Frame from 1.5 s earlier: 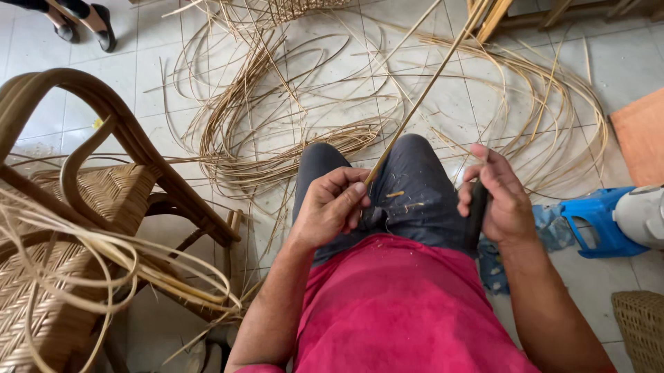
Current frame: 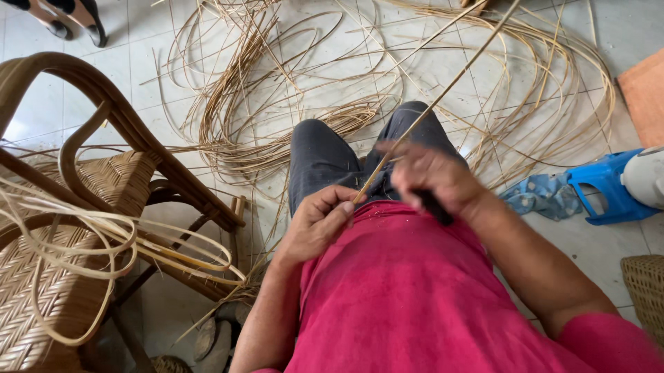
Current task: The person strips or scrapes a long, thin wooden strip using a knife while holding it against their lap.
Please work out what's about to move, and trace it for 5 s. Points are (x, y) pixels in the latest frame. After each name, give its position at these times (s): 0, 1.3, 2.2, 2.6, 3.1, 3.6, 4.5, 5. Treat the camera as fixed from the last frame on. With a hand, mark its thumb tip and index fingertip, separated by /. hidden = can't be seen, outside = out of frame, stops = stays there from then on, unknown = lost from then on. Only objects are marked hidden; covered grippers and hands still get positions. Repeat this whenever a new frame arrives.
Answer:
long thin rattan strip: (425, 114) (432, 130) (418, 114) (387, 113) (415, 142) (432, 116) (418, 116) (420, 121)
black-handled knife: (423, 197) (365, 188) (426, 120) (417, 137) (476, 107) (397, 193) (439, 172) (432, 162)
left hand: (350, 204)/(362, 199) (358, 188)/(369, 188) (397, 153)/(387, 156) (339, 24)/(341, 45) (389, 135)/(375, 114) (365, 182)/(374, 181) (350, 194)/(361, 195) (347, 198)/(359, 196)
right hand: (399, 177)/(378, 147) (382, 206)/(356, 171) (401, 150)/(397, 134) (394, 174)/(388, 168) (445, 105)/(443, 104) (393, 195)/(372, 168) (421, 141)/(400, 124) (419, 141)/(395, 109)

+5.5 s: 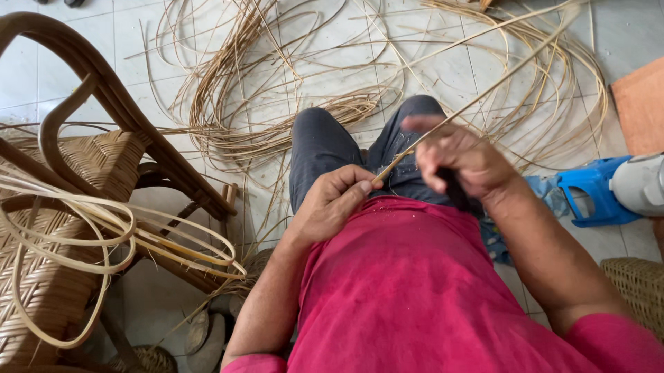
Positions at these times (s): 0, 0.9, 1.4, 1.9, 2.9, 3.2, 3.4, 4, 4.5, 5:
long thin rattan strip: (441, 124) (434, 120) (426, 128) (432, 125) (412, 122) (418, 123) (428, 127) (423, 127) (417, 128) (426, 132)
black-handled knife: (448, 178) (455, 166) (376, 185) (378, 173) (370, 185) (402, 149) (387, 172) (447, 180) (429, 195) (372, 193)
left hand: (367, 186)/(381, 189) (359, 193)/(373, 194) (353, 197)/(366, 199) (378, 190)/(383, 180) (378, 196)/(382, 194) (370, 195)/(385, 186) (369, 192)/(382, 194) (364, 198)/(378, 200) (364, 196)/(377, 196) (366, 193)/(376, 196)
right hand: (431, 150)/(407, 120) (437, 139)/(414, 114) (391, 201)/(362, 168) (390, 191)/(373, 155) (384, 203)/(370, 156) (413, 173)/(393, 134) (404, 189)/(379, 160) (430, 154)/(408, 113) (411, 173)/(386, 141) (388, 208)/(361, 179)

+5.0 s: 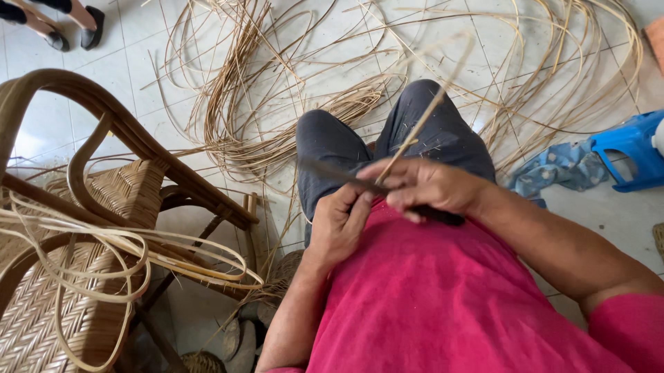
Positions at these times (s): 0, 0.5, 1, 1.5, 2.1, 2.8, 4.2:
long thin rattan strip: (422, 121) (425, 128) (416, 116) (418, 122) (423, 146) (430, 156) (427, 155)
black-handled knife: (376, 190) (393, 167) (429, 180) (421, 196) (456, 121) (468, 115) (475, 179)
left hand: (368, 191)/(378, 193) (360, 205)/(375, 207) (363, 201)/(376, 201) (366, 200)/(379, 204) (375, 215)/(389, 221) (357, 123)/(356, 150) (376, 212)/(385, 209)
right hand: (393, 203)/(363, 177) (413, 182)/(383, 157) (406, 170)/(374, 148) (401, 190)/(369, 162) (433, 133)/(428, 114) (439, 128)/(437, 110) (458, 150)/(419, 130)

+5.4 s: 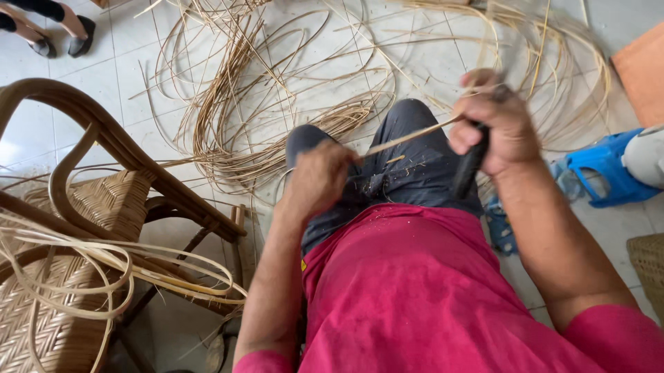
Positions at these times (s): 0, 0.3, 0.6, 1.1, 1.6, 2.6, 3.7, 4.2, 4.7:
long thin rattan strip: (415, 135) (406, 116) (389, 120) (379, 145) (380, 140) (379, 141) (391, 148) (399, 136) (403, 131)
black-handled knife: (479, 143) (416, 145) (397, 141) (419, 193) (405, 203) (415, 196) (429, 208) (417, 145) (423, 137)
left hand: (343, 164)/(357, 164) (378, 169)/(389, 159) (367, 185)/(379, 174) (370, 206)/(383, 184) (359, 203)/(373, 197) (356, 217)/(363, 212) (216, 81)/(185, 63) (382, 199)/(389, 184) (383, 157)/(395, 154)
right hand: (461, 106)/(467, 83) (390, 151)/(393, 135) (376, 157)/(379, 143) (396, 171)/(371, 147) (390, 192)/(357, 169) (386, 184)/(363, 151) (395, 197)/(387, 180) (392, 146)/(392, 129) (429, 160)/(414, 139)

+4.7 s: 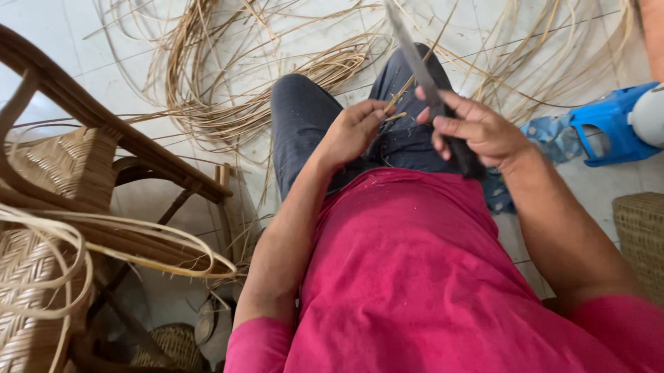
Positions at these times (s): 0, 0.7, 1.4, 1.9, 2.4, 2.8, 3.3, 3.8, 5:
long thin rattan strip: (407, 85) (416, 85) (421, 76) (419, 81) (419, 75) (421, 76) (418, 76) (420, 78) (392, 118)
black-handled knife: (431, 93) (426, 70) (425, 77) (449, 75) (417, 102) (417, 108) (455, 72) (405, 116) (408, 98)
left hand: (382, 116)/(395, 112) (387, 121)/(384, 131) (389, 117)/(395, 123) (388, 120)/(395, 125) (384, 121)/(390, 126) (385, 123)/(392, 128) (384, 121)/(390, 127) (388, 127)/(393, 128) (344, 182)/(357, 179)
right hand: (436, 122)/(419, 96) (450, 95)/(437, 70) (453, 104)/(432, 81) (468, 92)/(450, 70) (455, 123)/(432, 102) (458, 126)/(435, 106) (480, 96)/(466, 70) (453, 134)/(423, 116) (428, 122)/(385, 97)

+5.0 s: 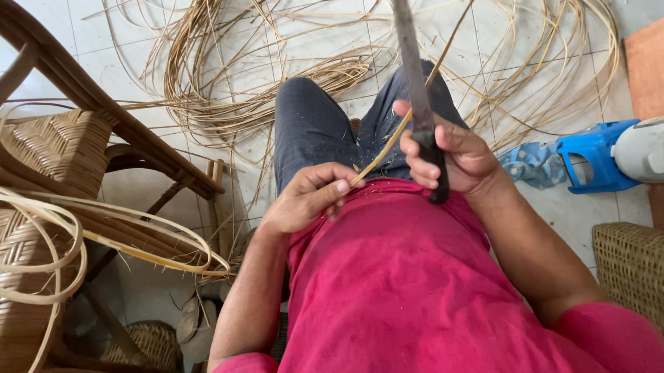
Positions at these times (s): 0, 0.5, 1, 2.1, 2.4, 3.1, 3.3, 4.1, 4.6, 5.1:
long thin rattan strip: (402, 127) (415, 88) (386, 101) (403, 77) (406, 81) (401, 89) (401, 94) (390, 83) (361, 94) (353, 111)
black-handled knife: (420, 109) (359, 137) (349, 164) (344, 153) (343, 167) (430, 173) (408, 205) (361, 181) (407, 160) (384, 91)
left hand: (349, 186)/(361, 184) (367, 155)/(377, 148) (358, 172)/(369, 170) (350, 167)/(361, 166) (361, 187)/(372, 158) (348, 179)/(357, 171) (345, 177)/(355, 172) (335, 179)/(342, 177) (322, 189)/(333, 184) (309, 215)/(319, 209)
right hand: (437, 134)/(397, 106) (389, 175)/(367, 126) (377, 187)/(354, 135) (371, 180)/(348, 143) (368, 191)/(346, 151) (409, 148)/(379, 113) (386, 194)/(349, 159) (375, 193)/(337, 159) (382, 137)/(351, 100) (389, 97)/(360, 72)

